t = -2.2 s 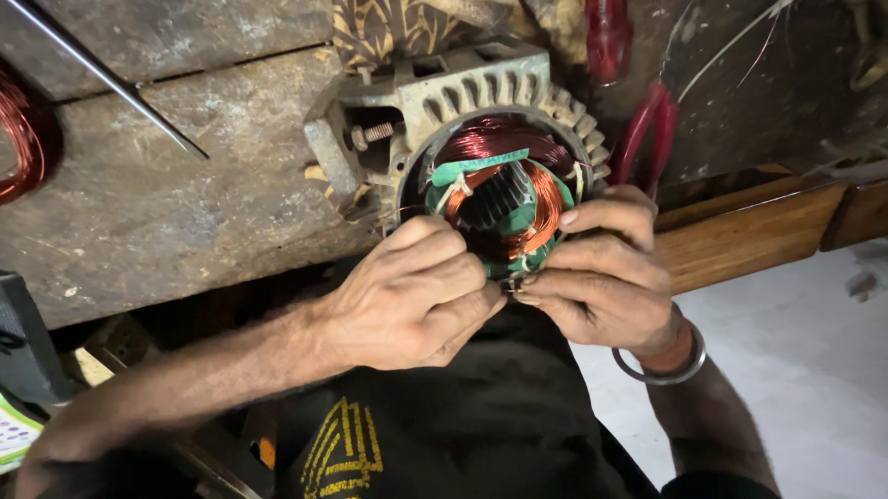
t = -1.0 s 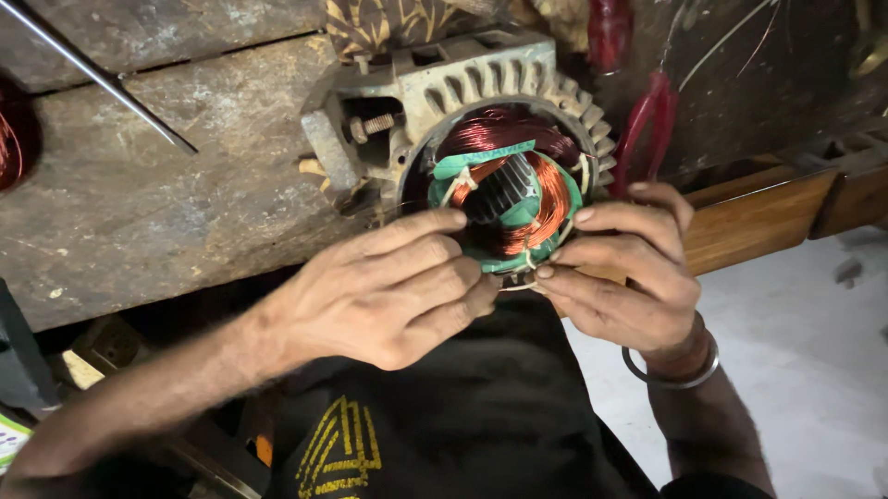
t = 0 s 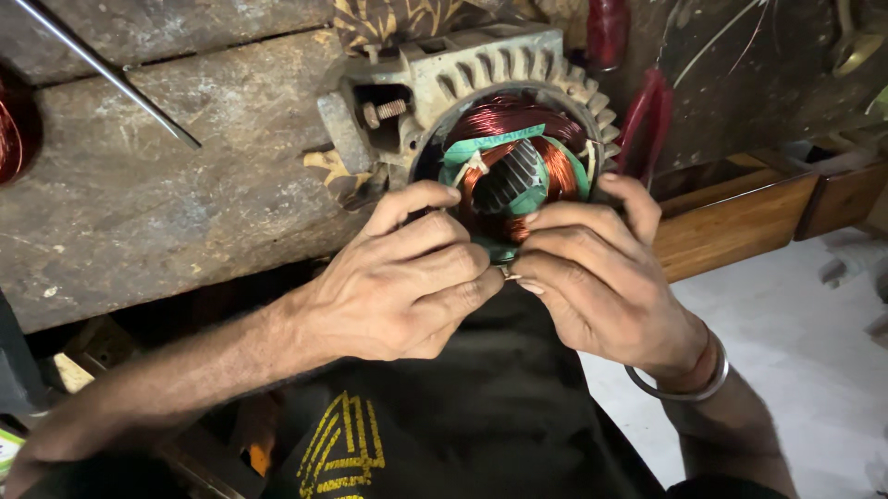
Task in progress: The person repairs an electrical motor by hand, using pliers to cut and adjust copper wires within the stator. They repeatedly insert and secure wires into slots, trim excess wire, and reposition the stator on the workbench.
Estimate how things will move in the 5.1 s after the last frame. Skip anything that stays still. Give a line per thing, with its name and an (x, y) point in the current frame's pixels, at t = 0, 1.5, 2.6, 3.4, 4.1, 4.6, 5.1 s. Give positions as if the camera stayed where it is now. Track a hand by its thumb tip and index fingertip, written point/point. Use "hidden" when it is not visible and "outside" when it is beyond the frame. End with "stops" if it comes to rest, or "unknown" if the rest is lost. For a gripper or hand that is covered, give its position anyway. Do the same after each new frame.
white sleeved lead wire: (511, 276) (514, 271) (495, 269) (505, 275) (492, 278) (499, 272) (492, 278)
left hand: (472, 293)/(494, 273) (489, 290)/(497, 276) (483, 289)/(489, 278) (492, 316)/(490, 287) (437, 297)/(470, 267) (442, 285)/(471, 250) (433, 278)/(468, 241)
right hand: (516, 274)/(520, 264) (503, 288)/(513, 281) (501, 288)/(505, 277) (508, 298)/(522, 274) (504, 282)/(518, 271) (510, 277)/(520, 268) (503, 285)/(526, 269)

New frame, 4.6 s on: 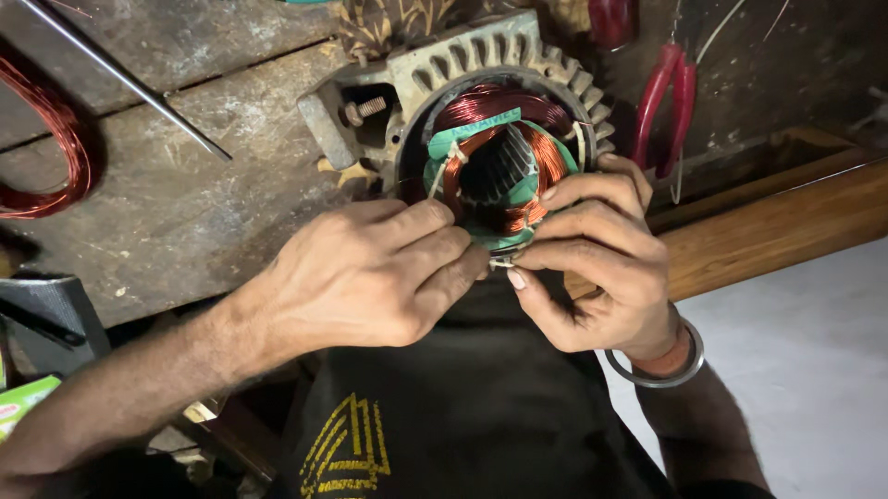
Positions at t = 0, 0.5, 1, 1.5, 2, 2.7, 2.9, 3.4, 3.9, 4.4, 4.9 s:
white sleeved lead wire: (501, 263) (490, 269) (491, 269) (500, 266) (496, 262) (494, 264) (496, 265) (498, 241) (500, 216) (504, 193) (499, 217)
left hand: (443, 278)/(469, 242) (426, 269)/(457, 231) (429, 286)/(437, 260) (458, 286)/(463, 250) (471, 279)/(461, 252) (444, 281)/(463, 250) (460, 280)/(462, 249) (477, 280)/(473, 244) (432, 195)/(455, 159) (452, 198)/(475, 143) (441, 206)/(450, 176)
right hand: (514, 269)/(523, 260) (508, 278)/(529, 260) (507, 279)/(524, 264) (509, 272)/(523, 259) (504, 267)/(515, 259) (503, 268)/(514, 253) (502, 268)/(513, 253) (506, 268)/(513, 257) (547, 236)/(563, 223) (556, 227)/(573, 221) (547, 244)/(562, 242)

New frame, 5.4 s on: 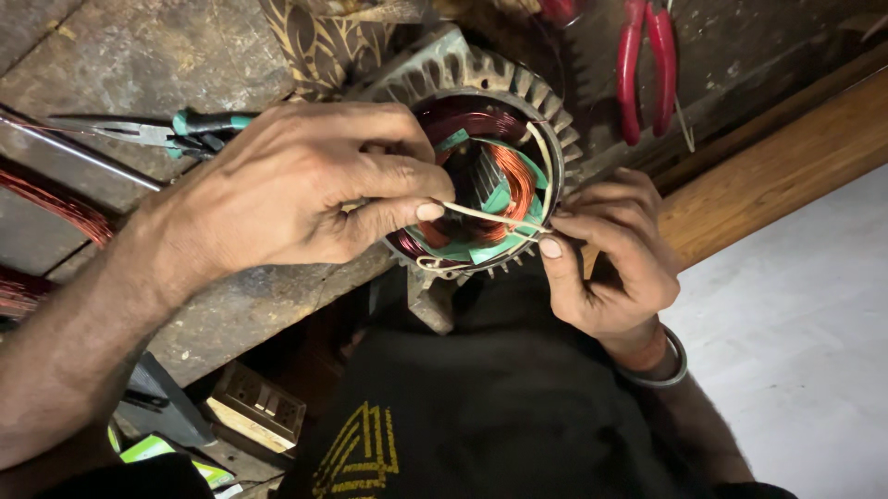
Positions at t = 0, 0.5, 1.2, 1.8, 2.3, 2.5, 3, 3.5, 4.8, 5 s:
motor stator with copper windings: (469, 166) (471, 165) (472, 165) (473, 165) (472, 164) (472, 165) (472, 163) (473, 164) (449, 172) (451, 172)
white sleeved lead wire: (491, 216) (494, 218) (499, 219) (504, 225) (495, 216) (509, 222) (516, 231) (517, 230) (459, 159) (459, 158)
left hand: (425, 223)/(441, 194) (441, 231)/(439, 195) (437, 221)/(448, 189) (452, 229)/(451, 196) (447, 227)/(451, 196) (459, 226)/(455, 186) (473, 248)/(453, 193) (473, 254)/(488, 216) (422, 159)/(398, 158) (424, 156)/(404, 147)
right hand: (545, 229)/(560, 220) (538, 230)/(553, 220) (543, 235)/(561, 233) (542, 233)/(559, 233) (540, 234)/(557, 227) (541, 232)/(559, 233) (541, 235)/(559, 233) (539, 234)/(559, 231) (500, 192)/(506, 169) (500, 197)/(521, 169)

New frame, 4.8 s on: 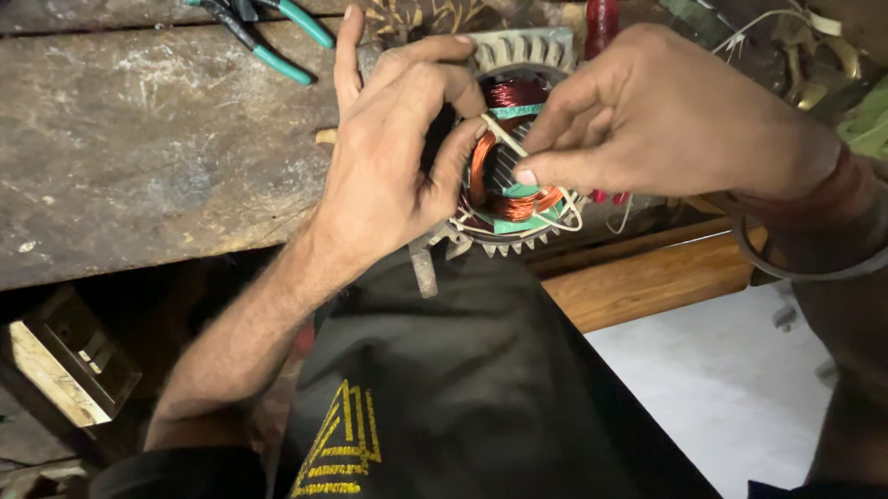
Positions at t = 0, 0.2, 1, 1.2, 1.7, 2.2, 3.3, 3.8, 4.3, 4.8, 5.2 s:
white sleeved lead wire: (508, 139) (509, 137) (502, 122) (508, 124) (510, 128) (517, 125) (524, 129) (521, 129) (525, 139) stops
left hand: (472, 126)/(462, 110) (478, 122)/(474, 103) (473, 116)/(471, 111) (477, 115)/(480, 102) (488, 126)/(501, 104) (481, 131)/(500, 107) (490, 111)/(484, 108) (489, 114)/(484, 114) (492, 106)/(478, 113) (488, 110)/(478, 117) (494, 103)/(476, 117)
right hand: (532, 180)/(535, 167) (529, 186)/(549, 171) (522, 154)/(519, 142) (521, 164)/(529, 149) (522, 152)/(514, 142) (533, 151)/(525, 154) (527, 171)/(532, 156) (533, 182)/(526, 159) (536, 193)/(547, 174) (545, 192)/(527, 187) (540, 200)/(554, 185)

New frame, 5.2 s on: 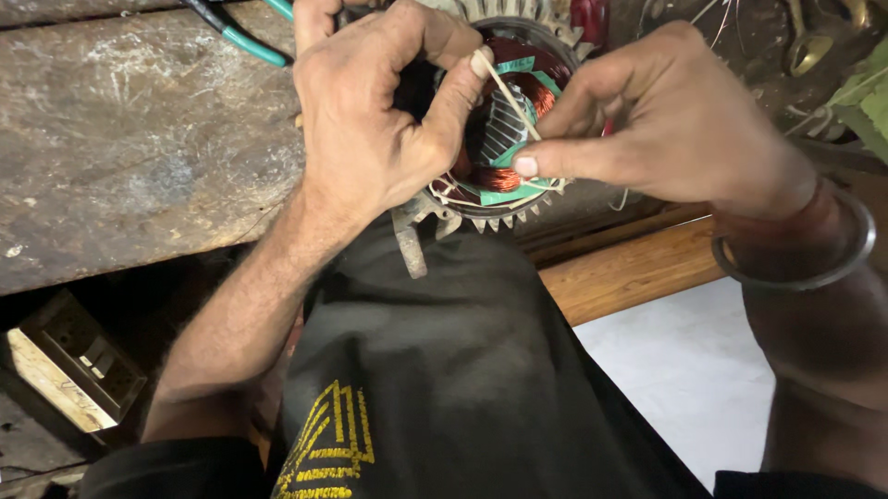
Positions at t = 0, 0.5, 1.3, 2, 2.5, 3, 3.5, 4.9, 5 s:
white sleeved lead wire: (512, 101) (513, 103) (518, 113) (521, 142) (513, 209) (515, 209) (524, 198) hidden hidden
left hand: (470, 57)/(451, 74) (459, 65)/(454, 65) (460, 65)/(451, 73) (476, 119)/(479, 100) (462, 197)/(460, 153) (459, 206)/(456, 180) (481, 242)/(486, 197) (500, 205)/(507, 178) (507, 200)/(501, 190)
right hand: (531, 166)/(545, 150) (544, 164)/(542, 124) (538, 186)/(541, 164) (550, 203)/(545, 173) (541, 214)/(544, 197) (545, 219)/(543, 203) (543, 198)/(561, 191) (536, 188)/(569, 184) (538, 184)/(568, 178)

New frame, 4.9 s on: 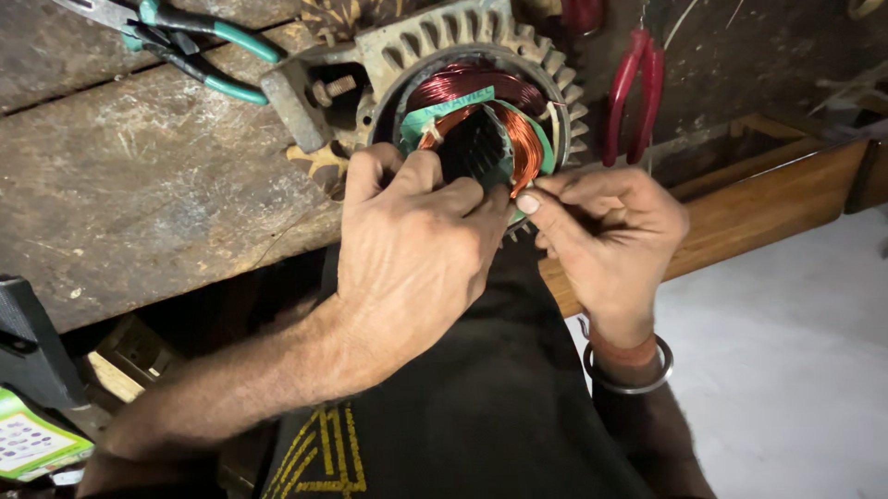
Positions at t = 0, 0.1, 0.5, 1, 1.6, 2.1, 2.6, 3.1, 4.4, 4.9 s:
red-handled pliers: (638, 78) (638, 78) (638, 78) (638, 78) (638, 78) (638, 78) (638, 78) (638, 78) (695, 75) (665, 46)
left hand: (489, 227)/(494, 197) (495, 222)/(488, 211) (517, 206)/(484, 217) (510, 215)/(483, 225) (441, 228)/(439, 179) (433, 179)/(416, 151) (437, 159)/(415, 125) (426, 159)/(410, 135) (231, 442)/(204, 402) unknown
right hand: (532, 198)/(565, 193) (532, 195)/(562, 189) (544, 186)/(562, 177) (543, 188)/(565, 180) (531, 160)/(567, 78) (530, 173)/(567, 81) (533, 166)/(570, 67) (539, 160)/(572, 78) (701, 165)/(707, 154) (716, 76)/(727, 68)

